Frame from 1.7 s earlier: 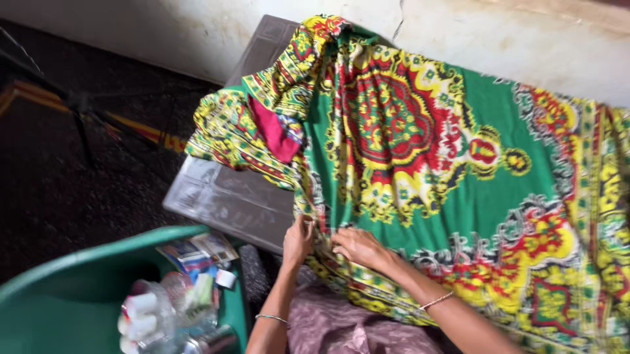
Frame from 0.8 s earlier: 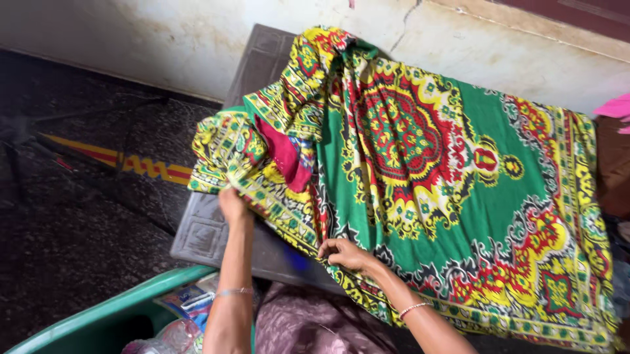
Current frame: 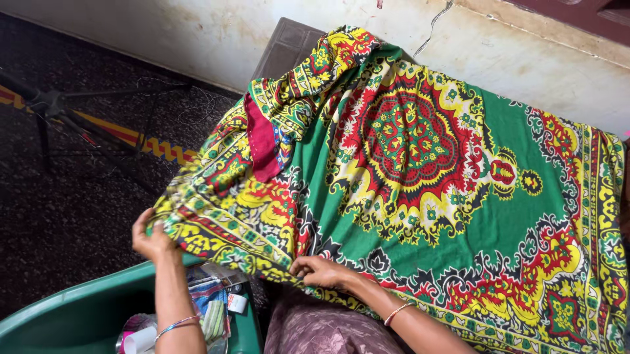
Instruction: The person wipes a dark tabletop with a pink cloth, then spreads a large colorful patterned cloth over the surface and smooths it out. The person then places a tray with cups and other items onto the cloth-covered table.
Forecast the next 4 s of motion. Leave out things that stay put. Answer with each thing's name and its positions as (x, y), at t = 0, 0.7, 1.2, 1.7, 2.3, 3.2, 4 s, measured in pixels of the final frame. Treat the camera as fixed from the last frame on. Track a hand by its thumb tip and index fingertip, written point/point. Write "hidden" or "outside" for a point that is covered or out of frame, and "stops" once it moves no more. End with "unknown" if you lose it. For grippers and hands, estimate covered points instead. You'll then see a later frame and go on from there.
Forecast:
large green, red and yellow patterned cloth: (408, 140) (404, 138) (400, 128) (408, 112) (394, 125) (403, 107) (404, 100)
left hand: (163, 219)/(151, 211) (178, 227)/(157, 220) (266, 137)/(248, 134) outside (238, 81)/(231, 86) (254, 49)/(256, 39) outside
right hand: (306, 282)/(292, 274) (331, 239)/(324, 230) (357, 205)/(352, 183) (355, 192)/(357, 183) (343, 184)/(347, 177) (349, 94)/(358, 79) (354, 84)/(362, 72)

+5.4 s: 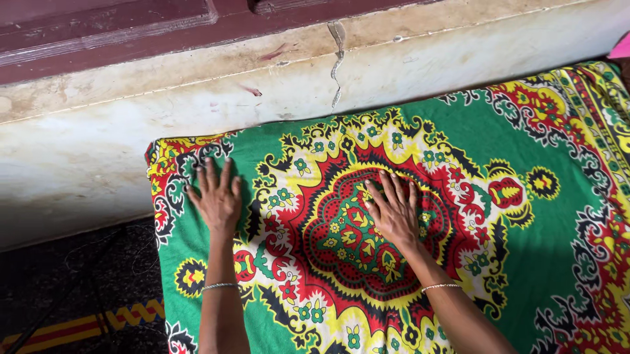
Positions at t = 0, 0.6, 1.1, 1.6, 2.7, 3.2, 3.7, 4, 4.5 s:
large green, red and yellow patterned cloth: (366, 234) (374, 233) (374, 231) (368, 231) (377, 242) (385, 242) (378, 256) (385, 259) (384, 246)
left hand: (236, 176)/(225, 159) (194, 146)/(195, 142) (162, 131)/(161, 125) (322, 193)/(311, 170) outside outside outside outside outside/(348, 350)
right hand: (369, 204)/(370, 181) (372, 200)/(372, 179) (372, 201)/(373, 180) (368, 204)/(369, 182) (394, 260)/(393, 239) (356, 322)/(359, 298) outside/(349, 344) outside/(359, 342) outside/(411, 334)

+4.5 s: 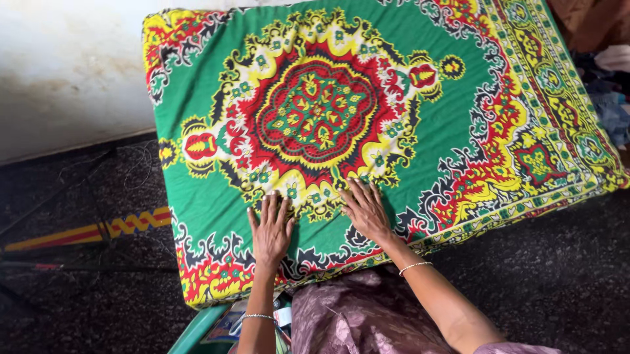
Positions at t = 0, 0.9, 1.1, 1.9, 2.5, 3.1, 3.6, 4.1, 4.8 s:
large green, red and yellow patterned cloth: (317, 110) (334, 108) (338, 107) (376, 109) (349, 107) (339, 108) (337, 103) (340, 100) (332, 103)
left hand: (293, 219)/(286, 197) (351, 198)/(336, 179) (389, 191)/(373, 170) (499, 210)/(493, 185) (530, 215)/(537, 208) (548, 220)/(552, 212) (433, 159)/(424, 136) stops
right hand: (343, 209)/(340, 188) (452, 183)/(455, 162) (484, 177)/(488, 157) (577, 169)/(587, 156) (603, 181)/(601, 186) outside (533, 152)/(543, 136) (477, 142)/(481, 125) (572, 137)/(587, 126)

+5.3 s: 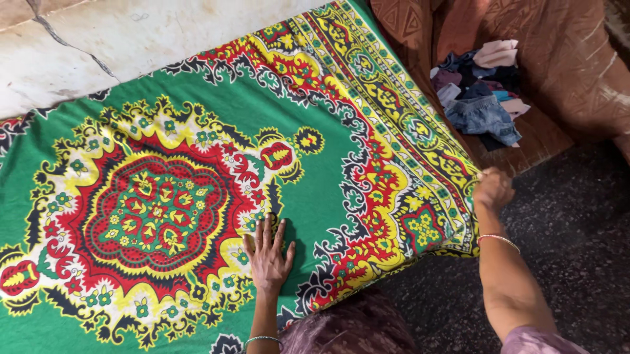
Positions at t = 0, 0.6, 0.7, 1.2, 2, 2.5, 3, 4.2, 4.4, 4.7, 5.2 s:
large green, red and yellow patterned cloth: (157, 211) (154, 212) (153, 212) (146, 213) (157, 196) (161, 189) (170, 176) (168, 172) (176, 167) (184, 156) (184, 154)
left hand: (293, 241)/(281, 218) (291, 241)/(279, 218) (290, 240)/(279, 217) (283, 240)/(275, 217) (262, 182)/(250, 161) (262, 179)/(249, 159) (282, 174)/(263, 159) (289, 178)/(267, 163) (291, 172)/(271, 156) (308, 130)/(290, 112) (310, 103)/(292, 86)
right hand: (482, 173)/(481, 172) (330, 186)/(334, 167) (306, 199)/(307, 177) (352, 160)/(358, 140) (362, 150)/(366, 133) (361, 148)/(366, 130) (366, 143)/(368, 122) (403, 45)/(409, 43) (438, 48)/(439, 43) (440, 43)/(442, 35) (362, 35)/(364, 13)

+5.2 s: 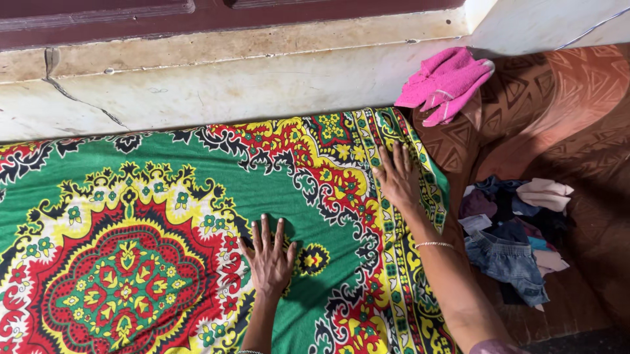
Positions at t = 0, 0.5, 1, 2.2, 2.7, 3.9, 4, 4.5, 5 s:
large green, red and yellow patterned cloth: (126, 291) (128, 286) (134, 276) (113, 300) (110, 342) (214, 269) (167, 297) (101, 331) (104, 326)
left hand: (293, 242)/(279, 218) (296, 242)/(281, 218) (295, 239)/(278, 217) (284, 249)/(272, 227) (265, 347)/(251, 320) (296, 342)/(289, 313) outside/(260, 334) outside outside
right hand: (375, 168)/(382, 147) (383, 123)/(385, 108) (410, 101)/(410, 95) (437, 197)/(435, 198) (428, 271)/(437, 269) (366, 314)/(384, 297) (355, 329)/(370, 312) outside/(314, 339) (403, 346)/(425, 329)

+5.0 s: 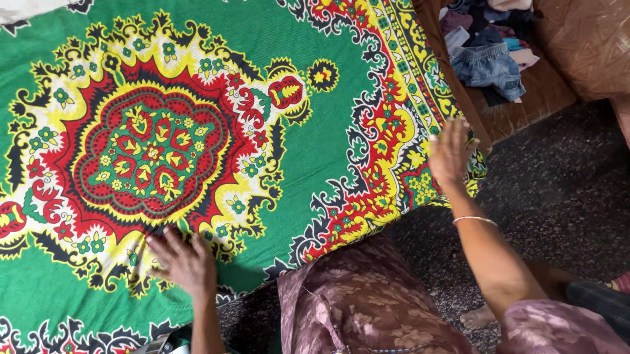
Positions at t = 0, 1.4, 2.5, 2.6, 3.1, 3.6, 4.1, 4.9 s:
large green, red and yellow patterned cloth: (153, 153) (162, 163) (172, 175) (170, 174) (172, 168) (167, 174) (164, 171) (152, 161)
left hand: (193, 234)/(167, 226) (220, 253)/(198, 240) outside outside outside (133, 262)/(125, 238) (86, 255)/(66, 239) outside
right hand: (431, 136)/(450, 116) (313, 157)/(323, 129) (188, 277)/(178, 256) (186, 277)/(174, 257) (183, 276)/(172, 254) (169, 223)/(163, 207) (183, 204)/(171, 183) (137, 157)/(136, 133)

